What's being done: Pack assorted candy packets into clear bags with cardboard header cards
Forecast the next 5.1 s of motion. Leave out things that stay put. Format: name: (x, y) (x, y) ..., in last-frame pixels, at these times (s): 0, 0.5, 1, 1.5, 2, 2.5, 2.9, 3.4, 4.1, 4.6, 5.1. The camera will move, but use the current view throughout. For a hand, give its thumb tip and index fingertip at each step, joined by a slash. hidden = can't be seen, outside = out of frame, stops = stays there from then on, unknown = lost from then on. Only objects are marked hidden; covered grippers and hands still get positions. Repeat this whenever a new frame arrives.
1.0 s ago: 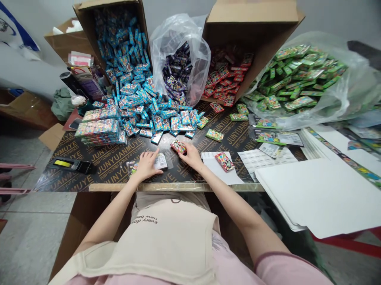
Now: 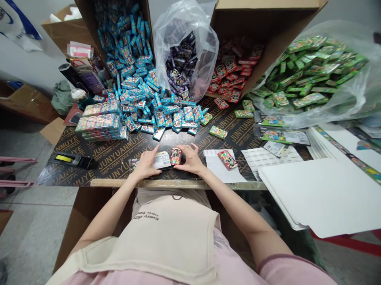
clear bag with header card: (151, 162) (160, 159) (153, 162) (153, 162) (153, 160) (161, 162) (174, 155) (174, 160) (176, 161) (178, 162) (179, 163)
green candy packet: (218, 132) (218, 132) (189, 149) (179, 170) (182, 156) (179, 159) hidden hidden hidden hidden hidden
left hand: (160, 171)/(159, 145) (164, 168)/(160, 142) (175, 156)/(171, 146) (181, 164)/(179, 162) (166, 167)/(163, 148) (165, 172)/(163, 145) (172, 147)/(171, 144) (166, 143)/(166, 141) (171, 145)/(170, 145) (173, 145)/(172, 147) (177, 149)/(182, 149)
right hand: (175, 166)/(175, 148) (179, 156)/(180, 140) (193, 153)/(193, 134) (174, 156)/(177, 145) (179, 165)/(179, 148) (177, 169)/(177, 144) (184, 130)/(187, 127) (184, 137)/(189, 130) (183, 142)/(182, 140) (181, 142)/(181, 144) (209, 146)/(208, 144)

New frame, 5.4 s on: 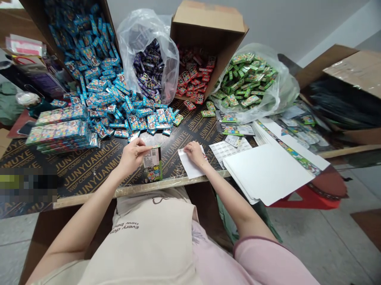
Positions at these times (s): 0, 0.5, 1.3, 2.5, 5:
clear bag with header card: (152, 164) (150, 165) (145, 162) (148, 166) (85, 158)
left hand: (149, 149)/(154, 149) (148, 151)/(145, 154) (140, 150)/(143, 147) (144, 154)/(142, 147) (96, 164)/(102, 158)
right hand: (184, 150)/(184, 153) (175, 138)/(177, 140) (159, 138)/(157, 135) (161, 143)/(164, 135) unknown

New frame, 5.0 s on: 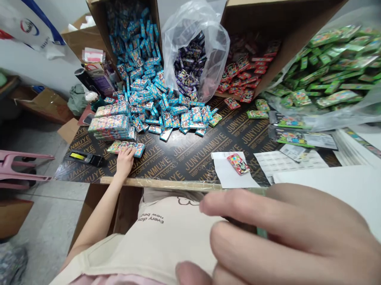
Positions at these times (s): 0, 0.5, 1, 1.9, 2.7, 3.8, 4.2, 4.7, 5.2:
clear bag with header card: (126, 148) (115, 149) stops
clear bag with header card: (305, 139) (305, 139) (313, 135) (191, 144) (176, 171) (181, 149) (179, 161) (183, 167) (182, 168)
left hand: (133, 155)/(138, 150) (122, 156)/(118, 149) unknown

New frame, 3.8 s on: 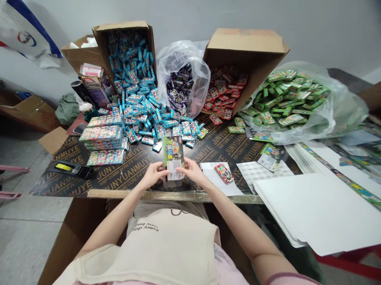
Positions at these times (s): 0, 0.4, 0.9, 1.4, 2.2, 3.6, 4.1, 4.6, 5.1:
clear bag with header card: (173, 158) (171, 169) (175, 174) (174, 175) (174, 178) (159, 180) (162, 183) (152, 178) (157, 175)
blue candy packet: (158, 146) (158, 146) (158, 146) (158, 146) (158, 146) (153, 164) (162, 181) (193, 161) (180, 170)
left hand: (172, 173)/(171, 169) (162, 151)/(166, 154) (171, 162)/(172, 165) (172, 168)/(173, 165) (173, 168)/(179, 160) (162, 161)/(155, 149) (173, 172)/(168, 158) (167, 184)/(170, 169) (170, 183)/(175, 165)
right hand: (175, 168)/(176, 160) (182, 154)/(176, 153) (182, 157)/(180, 156) (181, 165)/(177, 162) (180, 174)/(181, 160) (165, 180)/(169, 165) (172, 193)/(166, 167) (195, 173)/(205, 155) (180, 180)/(183, 160)

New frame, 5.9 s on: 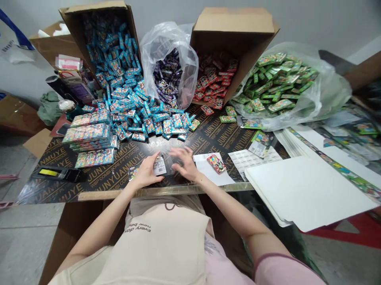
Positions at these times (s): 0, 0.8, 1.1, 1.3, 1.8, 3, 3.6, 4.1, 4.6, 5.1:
purple candy packet: hidden hidden hidden (172, 94) (167, 138) (175, 163) hidden hidden hidden hidden
purple candy packet: hidden hidden hidden hidden (155, 140) (163, 146) stops
red candy packet: (207, 110) (207, 110) (207, 110) (207, 110) (207, 110) (207, 110) (207, 110) (207, 110) (207, 109) (182, 143)
left hand: (161, 176)/(160, 151) (165, 177)/(166, 157) (165, 177)/(166, 158) (164, 176)/(165, 159) (161, 139)/(158, 139) (161, 179)/(158, 154) (161, 176)/(154, 148) (161, 178)/(163, 159) (162, 178)/(164, 161) (176, 147)/(177, 149)
right hand: (172, 162)/(170, 150) (164, 99)/(168, 90) (162, 97)/(164, 95) (169, 91)/(172, 94) (164, 147)/(165, 133) (177, 170)/(173, 156) (171, 168)/(170, 153) (174, 143)/(177, 130) (205, 108)/(209, 106) (184, 147)/(186, 135)

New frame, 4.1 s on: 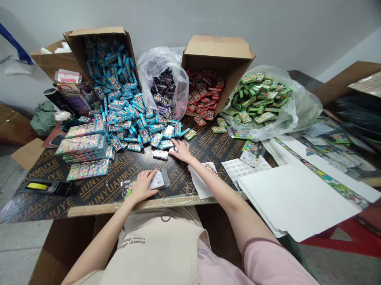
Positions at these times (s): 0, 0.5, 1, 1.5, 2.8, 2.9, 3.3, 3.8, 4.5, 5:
red candy packet: (200, 121) (200, 121) (176, 154) (171, 171) hidden hidden hidden hidden hidden hidden
green candy packet: (190, 135) (190, 135) (190, 135) (190, 135) (190, 135) (188, 136) (187, 144) (161, 182) (176, 172) (175, 170)
left hand: (156, 189)/(158, 170) (157, 190)/(159, 171) (170, 158)/(171, 159) (163, 183)/(160, 168) (154, 187)/(152, 162) (154, 188)/(154, 166) (158, 185)/(156, 170) (170, 179)/(167, 175) (155, 192)/(154, 165) (157, 191)/(155, 164)
right hand: (169, 153)/(171, 141) (198, 120)/(201, 118) (178, 157)/(180, 146) (172, 180)/(171, 160) (175, 158)/(175, 148) (182, 145)/(191, 133) (185, 151)/(192, 137) (169, 200)/(169, 169) (175, 185)/(180, 165) (173, 180)/(180, 160)

